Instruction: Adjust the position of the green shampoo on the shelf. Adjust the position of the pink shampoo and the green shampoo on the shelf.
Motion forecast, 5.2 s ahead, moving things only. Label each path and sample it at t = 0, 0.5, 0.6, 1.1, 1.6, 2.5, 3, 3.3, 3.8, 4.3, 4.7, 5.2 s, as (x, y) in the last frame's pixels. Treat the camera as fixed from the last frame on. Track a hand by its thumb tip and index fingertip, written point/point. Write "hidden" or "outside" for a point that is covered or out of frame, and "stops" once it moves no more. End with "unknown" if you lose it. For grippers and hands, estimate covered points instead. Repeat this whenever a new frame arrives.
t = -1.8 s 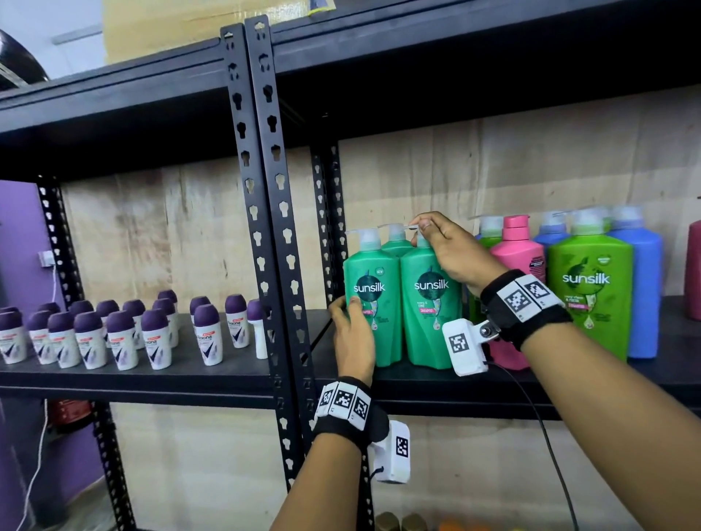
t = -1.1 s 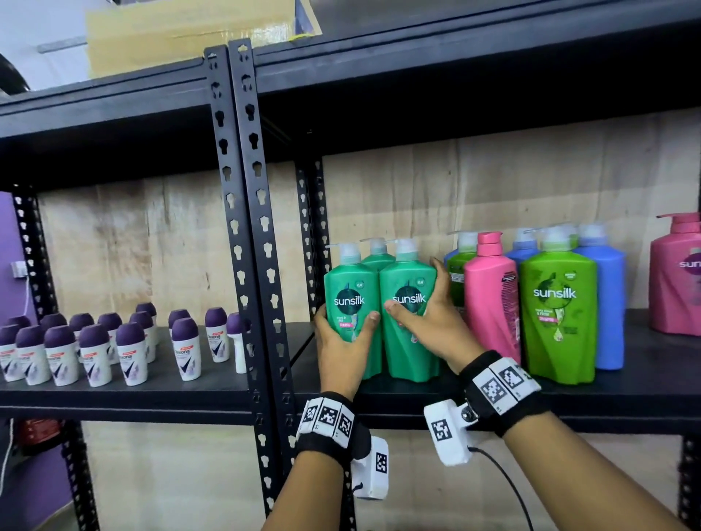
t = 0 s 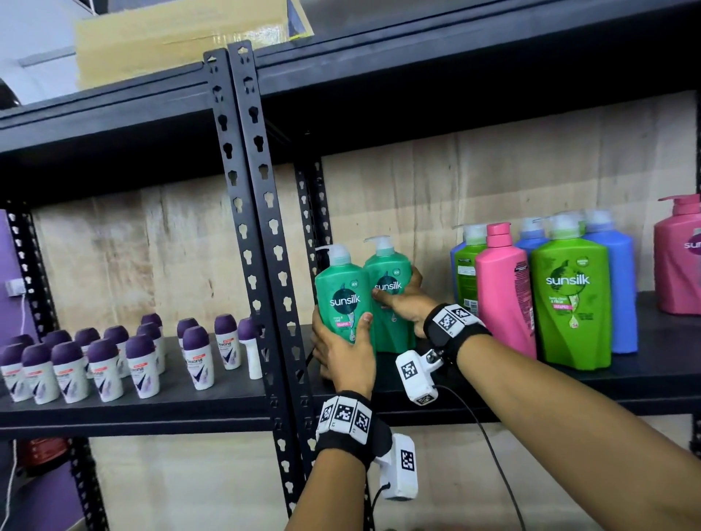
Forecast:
teal green Sunsilk shampoo bottle: (344, 310) (345, 308) (344, 308) (355, 311) (382, 309) stops
teal green Sunsilk shampoo bottle: (389, 298) (390, 297) (390, 297) (392, 297) (409, 296) stops
pink Sunsilk shampoo bottle: (505, 296) (505, 296) (505, 296) (505, 296) (505, 296) (505, 296) (505, 296) (505, 296) (505, 296) (506, 296) (509, 299) (656, 287)
lime green Sunsilk shampoo bottle: (571, 298) (571, 298) (571, 298) (571, 298) (571, 298) (571, 298) (571, 298) (571, 298) (571, 298) (571, 296) (593, 298) outside
left hand: (365, 314)/(317, 310) (366, 314)/(318, 309) (366, 314)/(318, 309) (366, 311)/(333, 300) (370, 321)/(368, 298) (375, 318)/(379, 314) (370, 319)/(369, 324) (383, 324)/(385, 333) (483, 295)/(469, 287) (530, 302)/(475, 272) (547, 302)/(486, 280) (692, 285)/(637, 265)
right hand: (369, 291)/(404, 270) (369, 289)/(398, 276) (369, 290)/(398, 277) (385, 295)/(406, 284) (392, 326)/(400, 305) (398, 331)/(398, 306) (405, 333)/(417, 312) (427, 343)/(426, 345) (558, 314)/(559, 314) (565, 295)/(609, 254) (574, 298)/(619, 271) outside

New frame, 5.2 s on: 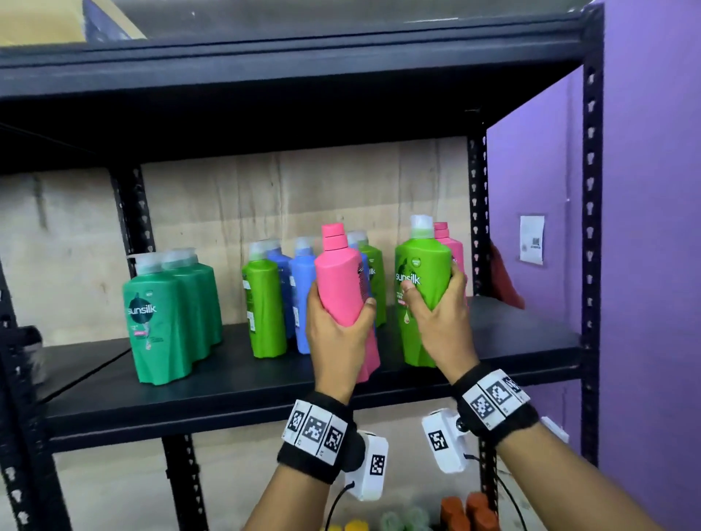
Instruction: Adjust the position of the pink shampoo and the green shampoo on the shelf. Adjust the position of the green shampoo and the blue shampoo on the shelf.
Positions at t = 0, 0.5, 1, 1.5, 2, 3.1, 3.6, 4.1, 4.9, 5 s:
pink Sunsilk shampoo bottle: (344, 302) (399, 295) (407, 287) (408, 286) (401, 283) stops
lime green Sunsilk shampoo bottle: (425, 293) (457, 290) (448, 283) stops
lime green Sunsilk shampoo bottle: (263, 303) (263, 303) (263, 303) (263, 303) (263, 303) (265, 300) (265, 300) (266, 301) (298, 308) (310, 307)
blue Sunsilk shampoo bottle: (363, 276) (363, 276) (363, 276) (363, 276) (363, 276) (363, 276) (363, 276) (348, 293) (368, 288) (377, 286)
left hand: (370, 301)/(335, 283) (420, 294)/(381, 278) (431, 290)/(380, 272) (421, 308)/(389, 293) (349, 318)/(346, 330) (287, 304)/(239, 286) (284, 294)/(240, 284) (282, 297)/(242, 286) (319, 291)/(294, 278) (330, 291)/(305, 279)
right hand: (407, 284)/(444, 260) (449, 280)/(481, 248) (440, 278)/(465, 256) (451, 292)/(469, 260) (406, 295)/(408, 301) (294, 292)/(324, 260) (306, 278)/(327, 251) (331, 277)/(356, 242) (353, 263)/(384, 245) (364, 259)/(394, 238)

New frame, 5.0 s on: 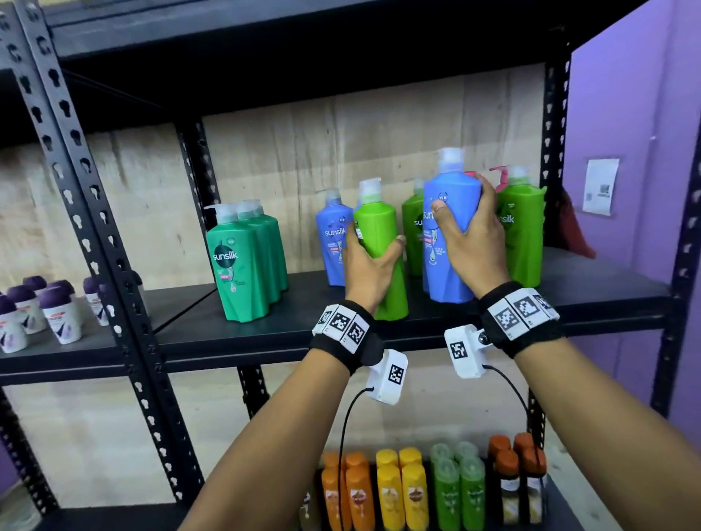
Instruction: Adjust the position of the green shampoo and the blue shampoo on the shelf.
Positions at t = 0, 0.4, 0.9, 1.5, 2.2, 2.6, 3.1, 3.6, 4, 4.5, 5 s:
lime green Sunsilk shampoo bottle: (380, 253) (412, 248) (422, 244) stops
blue Sunsilk shampoo bottle: (451, 231) (494, 231) (504, 233) (474, 234) (422, 249) (383, 259) (369, 257) (360, 256) stops
blue Sunsilk shampoo bottle: (375, 240) (375, 240) (375, 240) (375, 240) (357, 251) (332, 259) (320, 261) stops
left hand: (401, 237)/(374, 226) (436, 237)/(398, 221) (444, 235)/(413, 226) (383, 236)/(348, 222) (373, 250)/(335, 228) (332, 259)/(308, 240) (327, 265)/(312, 254) (300, 268)/(303, 259) (287, 204)/(289, 203) (276, 196)/(290, 196) (280, 191)/(284, 190)
right hand: (439, 203)/(470, 181) (487, 198)/(522, 174) (492, 199)/(529, 173) (463, 203)/(499, 177) (410, 223)/(441, 197) (371, 237)/(402, 211) (363, 237)/(383, 226) (371, 237)/(370, 231) (376, 240)/(372, 233) (376, 238)/(369, 240) (378, 238)/(369, 242)

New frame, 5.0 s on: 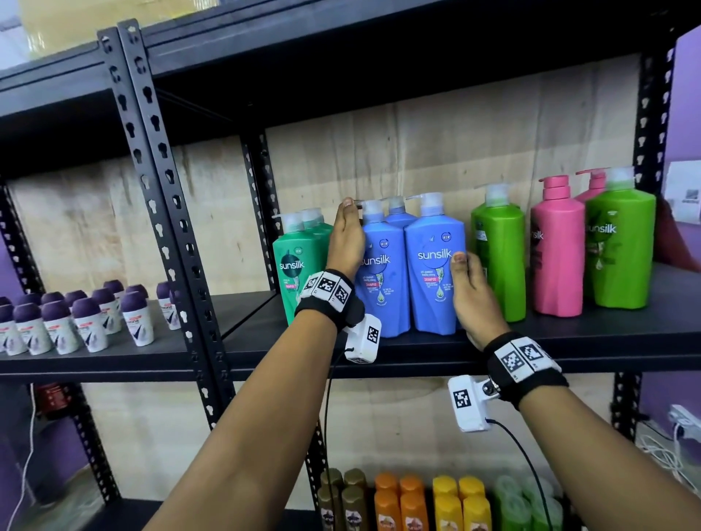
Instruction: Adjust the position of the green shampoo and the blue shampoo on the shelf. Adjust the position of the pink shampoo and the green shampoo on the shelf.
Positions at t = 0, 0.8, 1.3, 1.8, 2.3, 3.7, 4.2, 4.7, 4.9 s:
blue Sunsilk shampoo bottle: (436, 268) (434, 269) (434, 269) (435, 268) (412, 269) (399, 265) stops
blue Sunsilk shampoo bottle: (383, 274) (384, 266) (394, 258) (395, 257) (384, 254) hidden (421, 256) stops
left hand: (350, 200)/(350, 199) (392, 266)/(368, 240) (410, 256)/(374, 230) (415, 254)/(404, 239) (383, 230)/(391, 243) (388, 266)/(377, 262) (497, 248)/(487, 263) (590, 222)/(563, 213) (595, 215)/(556, 196)
right hand: (460, 250)/(446, 254) (451, 252)/(443, 256) (449, 251)/(443, 260) (448, 252)/(442, 258) (420, 286)/(426, 268) (415, 305)/(430, 293) (531, 279)/(530, 284) (661, 249)/(661, 251) (658, 227)/(674, 200)

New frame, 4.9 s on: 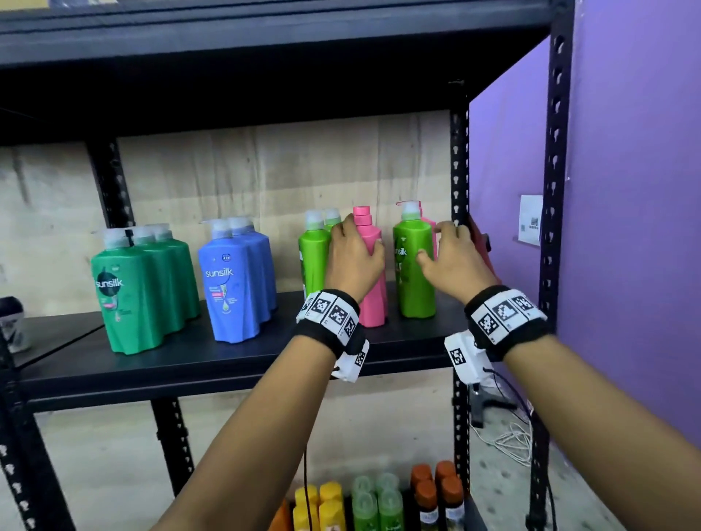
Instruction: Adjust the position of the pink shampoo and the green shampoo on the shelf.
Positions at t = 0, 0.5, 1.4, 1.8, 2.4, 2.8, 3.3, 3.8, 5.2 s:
pink Sunsilk shampoo bottle: (370, 268) (368, 268) (422, 262) stops
lime green Sunsilk shampoo bottle: (414, 263) (415, 263) (498, 250) (496, 250) (407, 262) (376, 280) (361, 276) (356, 276) (354, 275)
lime green Sunsilk shampoo bottle: (313, 263) (313, 263) (313, 263) (313, 263) (313, 263) (320, 275) (313, 277) (301, 277) (306, 279)
left hand: (377, 241)/(354, 223) (388, 242)/(351, 231) (446, 232)/(421, 230) (444, 239)/(415, 233) (349, 262)/(343, 277) (336, 279)/(299, 261) (318, 285)/(301, 270) (287, 270)/(279, 271) (274, 208)/(276, 208)
right hand: (420, 252)/(436, 231) (400, 248)/(424, 219) (495, 218)/(511, 210) (492, 218)/(510, 209) (403, 230)/(419, 220) (371, 252)/(383, 241) (361, 253)/(376, 245) (372, 252)/(373, 243) (366, 259)/(368, 262)

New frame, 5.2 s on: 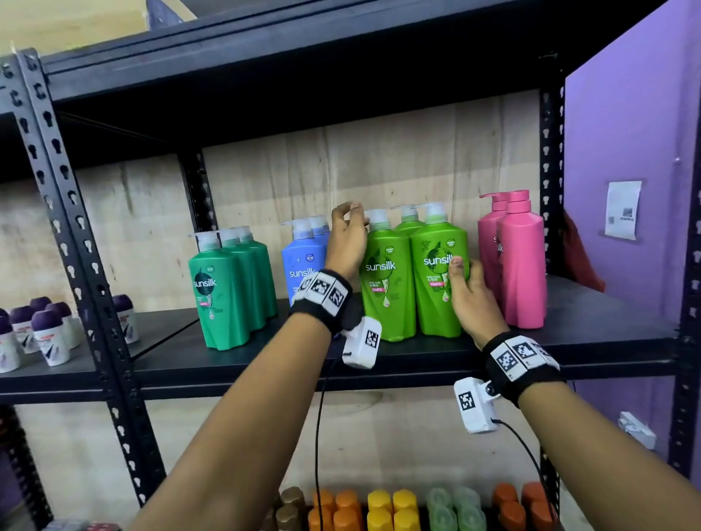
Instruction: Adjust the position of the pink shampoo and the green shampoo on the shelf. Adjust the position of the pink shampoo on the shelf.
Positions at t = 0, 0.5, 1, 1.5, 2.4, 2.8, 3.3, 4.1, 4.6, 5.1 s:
lime green Sunsilk shampoo bottle: (440, 275) (440, 275) (439, 275) (441, 275) (444, 275) (445, 275) (434, 275) (420, 274) (421, 274) (425, 260)
lime green Sunsilk shampoo bottle: (387, 279) (390, 278) (389, 279) (385, 279) (406, 265) (406, 265) (400, 261) (393, 249) (393, 249) hidden
left hand: (356, 206)/(356, 206) (356, 208)/(367, 214) (355, 209)/(367, 226) (390, 263)/(366, 236) (421, 263)/(412, 258) (424, 263)/(425, 267) (413, 261)/(414, 266) (415, 285)/(404, 267) (408, 287)/(395, 278) (453, 276)/(449, 281)
right hand: (456, 257)/(454, 261) (459, 258)/(455, 264) (458, 257)/(454, 263) (466, 255)/(459, 258) (474, 252)/(465, 259) (456, 255)/(467, 263) (446, 276)/(442, 266) (433, 281)/(437, 271) (436, 283)/(451, 273) (489, 279)/(489, 282)

